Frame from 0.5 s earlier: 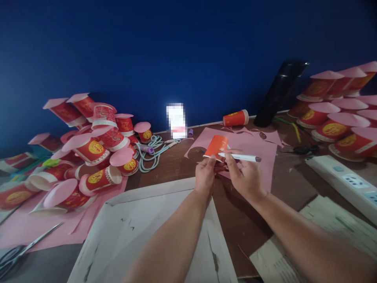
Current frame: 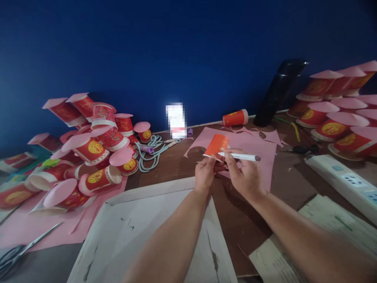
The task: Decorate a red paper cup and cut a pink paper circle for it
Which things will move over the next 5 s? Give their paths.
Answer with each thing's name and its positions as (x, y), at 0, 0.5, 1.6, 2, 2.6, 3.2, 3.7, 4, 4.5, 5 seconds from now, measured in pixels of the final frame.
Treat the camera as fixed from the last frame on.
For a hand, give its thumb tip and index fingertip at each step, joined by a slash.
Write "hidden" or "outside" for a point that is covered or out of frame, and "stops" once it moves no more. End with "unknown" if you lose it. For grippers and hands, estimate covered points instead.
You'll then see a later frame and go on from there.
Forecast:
left hand: (216, 154)/(220, 160) (217, 154)/(220, 160) (217, 155)/(221, 160) (216, 154)/(220, 161) (216, 154)/(220, 159) (217, 154)/(220, 159) (214, 153)/(218, 159) (212, 154)/(215, 157) (212, 153)/(214, 155) (218, 153)/(222, 156)

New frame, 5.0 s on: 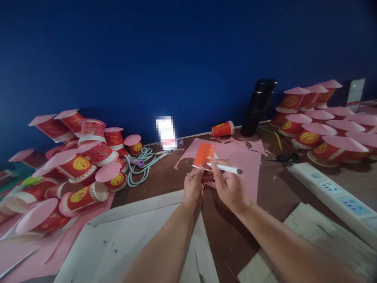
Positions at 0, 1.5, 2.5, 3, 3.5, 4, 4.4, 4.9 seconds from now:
left hand: (204, 166)/(209, 168) (207, 170)/(212, 176) (205, 171)/(211, 177) (206, 172)/(212, 178) (205, 173)/(211, 179) (205, 172)/(211, 178) (205, 173)/(211, 178) (198, 167)/(199, 168)

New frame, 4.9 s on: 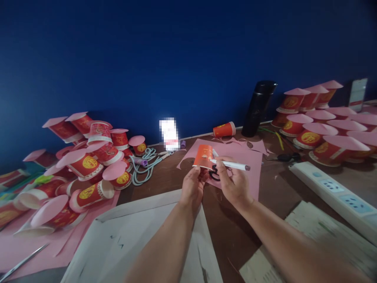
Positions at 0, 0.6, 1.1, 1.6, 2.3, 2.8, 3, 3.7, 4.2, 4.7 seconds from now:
right hand: (220, 163)/(216, 159) (215, 164)/(212, 162) stops

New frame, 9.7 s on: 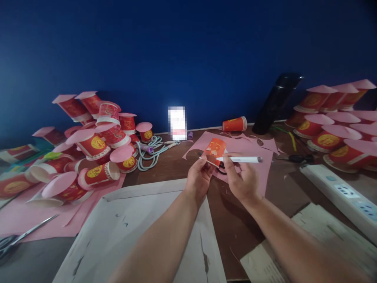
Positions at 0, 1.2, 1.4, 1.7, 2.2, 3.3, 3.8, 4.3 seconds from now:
red paper cup: (215, 152) (212, 147) (211, 148) (211, 147) (209, 148) (214, 150) (223, 151) (225, 155)
white marker pen: (240, 159) (232, 163) (238, 165) (238, 169) (245, 168) (243, 164) (253, 161) (253, 156)
left hand: (206, 157)/(206, 155) (207, 157)/(208, 156) (206, 157)/(206, 155) (204, 155)/(203, 153) (200, 156)/(199, 154) (205, 156)/(206, 155) (214, 161)/(214, 160) (224, 169)/(224, 166)
right hand: (226, 158)/(223, 157) (221, 162)/(218, 159) (225, 163)/(221, 155) (225, 165)/(224, 153) (231, 163)/(230, 151) (230, 162)/(230, 149) (240, 154)/(241, 142) (241, 152)/(240, 141)

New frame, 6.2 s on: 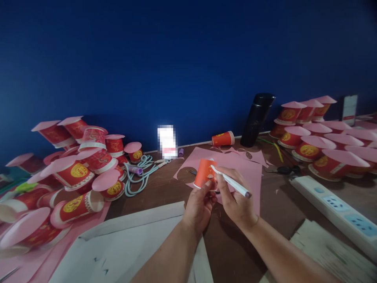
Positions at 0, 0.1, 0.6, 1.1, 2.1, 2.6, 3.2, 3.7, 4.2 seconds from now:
left hand: (210, 182)/(213, 180) (211, 182)/(213, 180) (212, 182)/(214, 181) (213, 183)/(213, 183) (208, 181)/(210, 181) (215, 184)/(217, 189) (217, 185)/(217, 190) stops

